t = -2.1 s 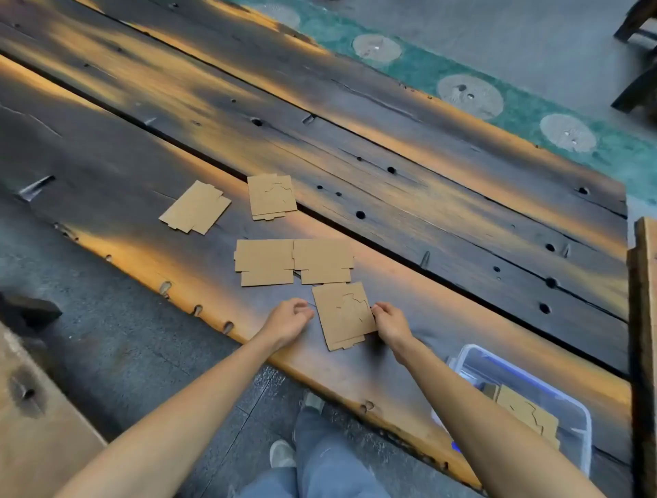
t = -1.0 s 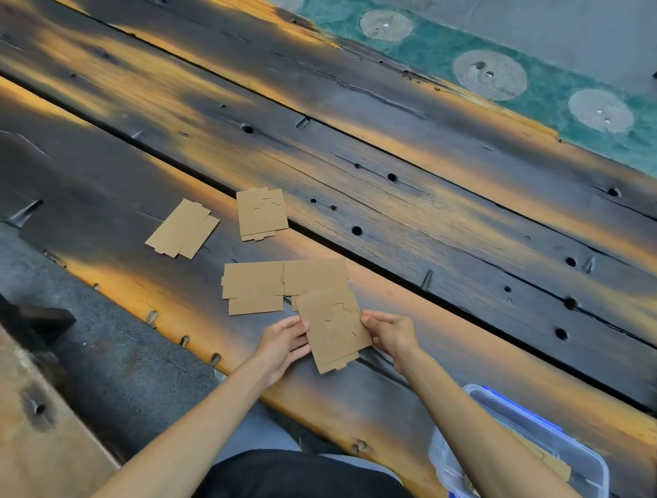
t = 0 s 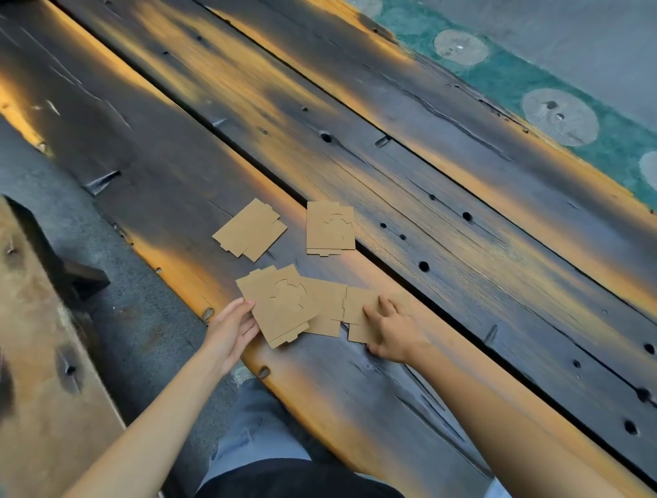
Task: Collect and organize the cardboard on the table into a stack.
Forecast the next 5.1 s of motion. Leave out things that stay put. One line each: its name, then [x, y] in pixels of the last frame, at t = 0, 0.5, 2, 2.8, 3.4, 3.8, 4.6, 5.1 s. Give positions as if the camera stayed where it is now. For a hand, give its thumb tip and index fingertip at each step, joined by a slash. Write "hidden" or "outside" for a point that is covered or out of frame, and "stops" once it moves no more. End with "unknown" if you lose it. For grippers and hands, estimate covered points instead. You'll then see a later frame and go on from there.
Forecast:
flat brown cardboard piece: [277, 305] [285, 291] hidden hidden hidden hidden hidden hidden
flat brown cardboard piece: [365, 313] [386, 297] [241, 277] [247, 252] hidden hidden hidden hidden
flat brown cardboard piece: [323, 306] [323, 306] [307, 304] [293, 237] [230, 211] [229, 213] [220, 215] [187, 227]
left hand: [253, 305]/[258, 297] [261, 291]/[263, 282] [220, 280]/[225, 268] [224, 250]/[232, 240] [224, 238]/[236, 226] [218, 236]/[230, 221] [210, 234]/[217, 221] [168, 240]/[168, 227]
right hand: [368, 346]/[367, 304] [403, 289]/[399, 280] [308, 323]/[326, 278] [307, 252]/[305, 239] [228, 248]/[225, 224] [222, 247]/[225, 223] [204, 243]/[212, 223] [248, 202]/[265, 190]

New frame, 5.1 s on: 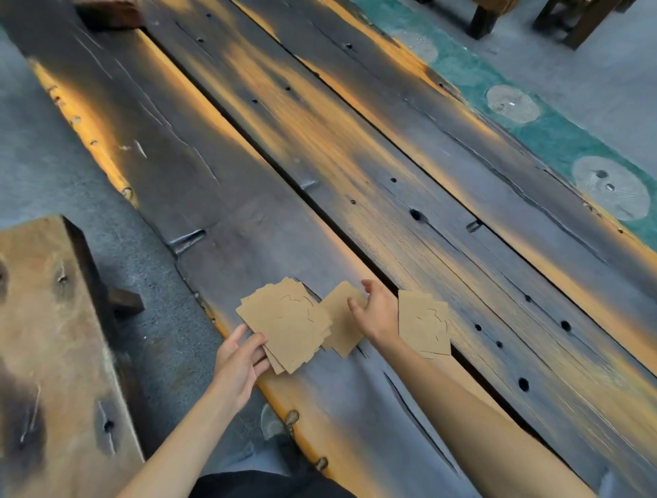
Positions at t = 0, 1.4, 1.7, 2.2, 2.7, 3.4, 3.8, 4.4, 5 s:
flat brown cardboard piece: [288, 323] [311, 332] hidden hidden hidden hidden hidden hidden hidden
flat brown cardboard piece: [343, 317] [358, 303] [338, 317] [344, 325] [355, 327] [394, 317] [393, 322] [383, 333] [392, 335]
left hand: [267, 337]/[266, 319] [290, 340]/[293, 321] [307, 335]/[312, 312] [317, 337]/[326, 315] [333, 339]/[339, 320] [335, 340]/[337, 324] [333, 339]/[336, 321] [337, 341]/[339, 329] [327, 341]/[329, 327]
right hand: [350, 297]/[365, 281] [376, 329]/[367, 330] [346, 356]/[344, 361] [351, 383]/[343, 383] [365, 380]/[349, 363] [381, 333]/[380, 316] [410, 311]/[420, 296] [386, 324]/[417, 317] [410, 332]/[407, 329]

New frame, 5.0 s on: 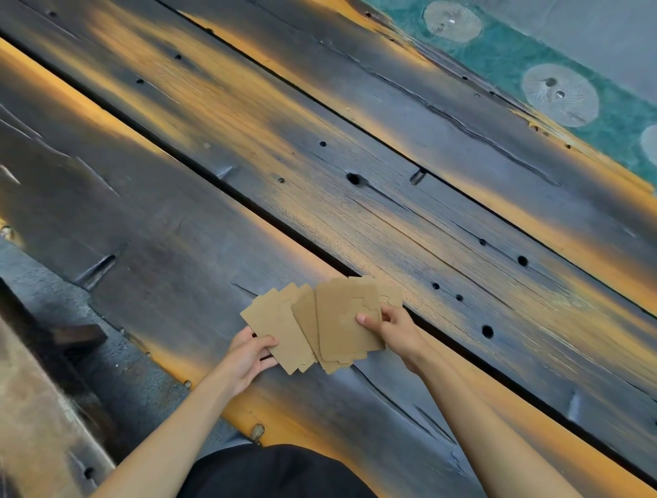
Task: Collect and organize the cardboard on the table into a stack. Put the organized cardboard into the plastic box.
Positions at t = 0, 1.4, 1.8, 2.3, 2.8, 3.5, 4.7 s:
flat brown cardboard piece: [347, 318] [309, 333] [304, 332] hidden hidden hidden hidden
flat brown cardboard piece: [387, 293] [373, 311] [376, 311] [345, 330] [339, 352] [437, 422] outside
left hand: [277, 344]/[279, 327] [286, 341]/[291, 324] [281, 336]/[284, 320] [303, 341]/[308, 324] [316, 358]/[319, 333] [413, 430]/[414, 408] outside
right hand: [359, 315]/[357, 312] [378, 315]/[412, 308] [396, 312]/[408, 300] [375, 320]/[380, 302] [369, 342]/[377, 326] [462, 475]/[463, 449] outside

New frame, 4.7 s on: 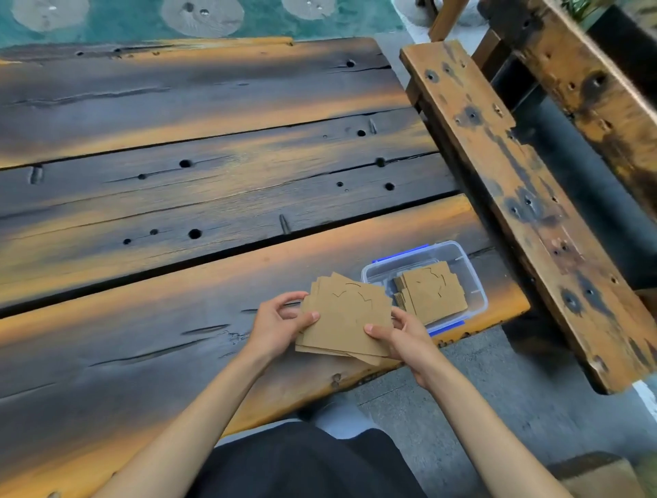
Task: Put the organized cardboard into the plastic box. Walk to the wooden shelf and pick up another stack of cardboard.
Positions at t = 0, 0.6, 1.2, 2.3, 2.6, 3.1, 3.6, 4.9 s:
flat brown cardboard piece: [347, 318] [422, 304] [433, 288] [433, 306] [433, 306] [433, 306] hidden hidden
left hand: [316, 317]/[307, 298] [397, 308]/[378, 294] [418, 297]/[407, 287] [380, 301]/[356, 244] [342, 326]/[287, 280] [295, 471]/[196, 486] outside unknown
right hand: [366, 327]/[371, 312] [438, 311]/[451, 297] [460, 283]/[462, 271] [404, 266]/[403, 230] [361, 294]/[347, 242] [306, 448]/[251, 381] outside unknown

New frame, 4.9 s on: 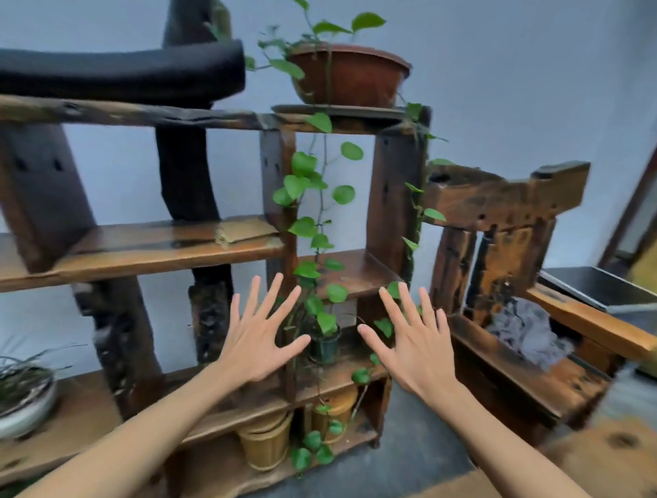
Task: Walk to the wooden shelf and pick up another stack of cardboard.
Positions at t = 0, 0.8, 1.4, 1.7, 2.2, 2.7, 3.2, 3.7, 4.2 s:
stack of brown cardboard: [246, 230] [246, 230] [246, 230] [240, 232] [236, 240] [232, 244] [240, 236] [258, 246] [307, 289]
left hand: [307, 336]/[297, 286] [220, 238]/[202, 210] [232, 246]/[212, 224] [224, 245]/[206, 222] [209, 256]/[202, 228] [203, 262]/[203, 233] [215, 257]/[211, 232] [229, 248]/[228, 238] [275, 290]/[278, 274]
right hand: [365, 327]/[383, 288] [268, 241]/[275, 221] [261, 242]/[274, 218] [263, 241]/[278, 225] [268, 233]/[266, 243] [255, 245]/[259, 248] [268, 240]/[269, 241] [285, 248]/[287, 250] [336, 299]/[336, 301]

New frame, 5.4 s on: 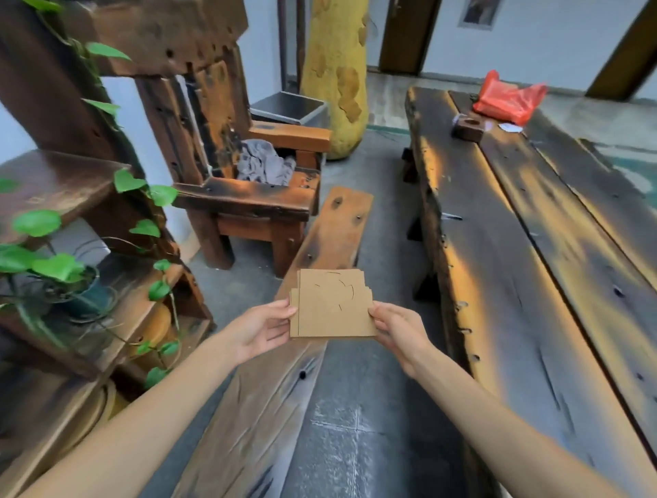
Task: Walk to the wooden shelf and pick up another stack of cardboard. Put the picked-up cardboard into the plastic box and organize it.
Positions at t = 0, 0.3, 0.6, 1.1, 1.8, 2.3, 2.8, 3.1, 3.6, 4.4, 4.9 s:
stack of brown cardboard: [333, 303] [398, 334] [461, 375] [569, 484] outside outside outside outside outside outside outside
left hand: [297, 314]/[301, 301] [360, 332]/[363, 329] [423, 357]/[420, 359] [520, 448]/[522, 446] outside outside outside outside outside outside outside
right hand: [372, 314]/[362, 310] [440, 351]/[428, 344] [504, 400]/[498, 395] outside outside outside outside outside outside outside outside

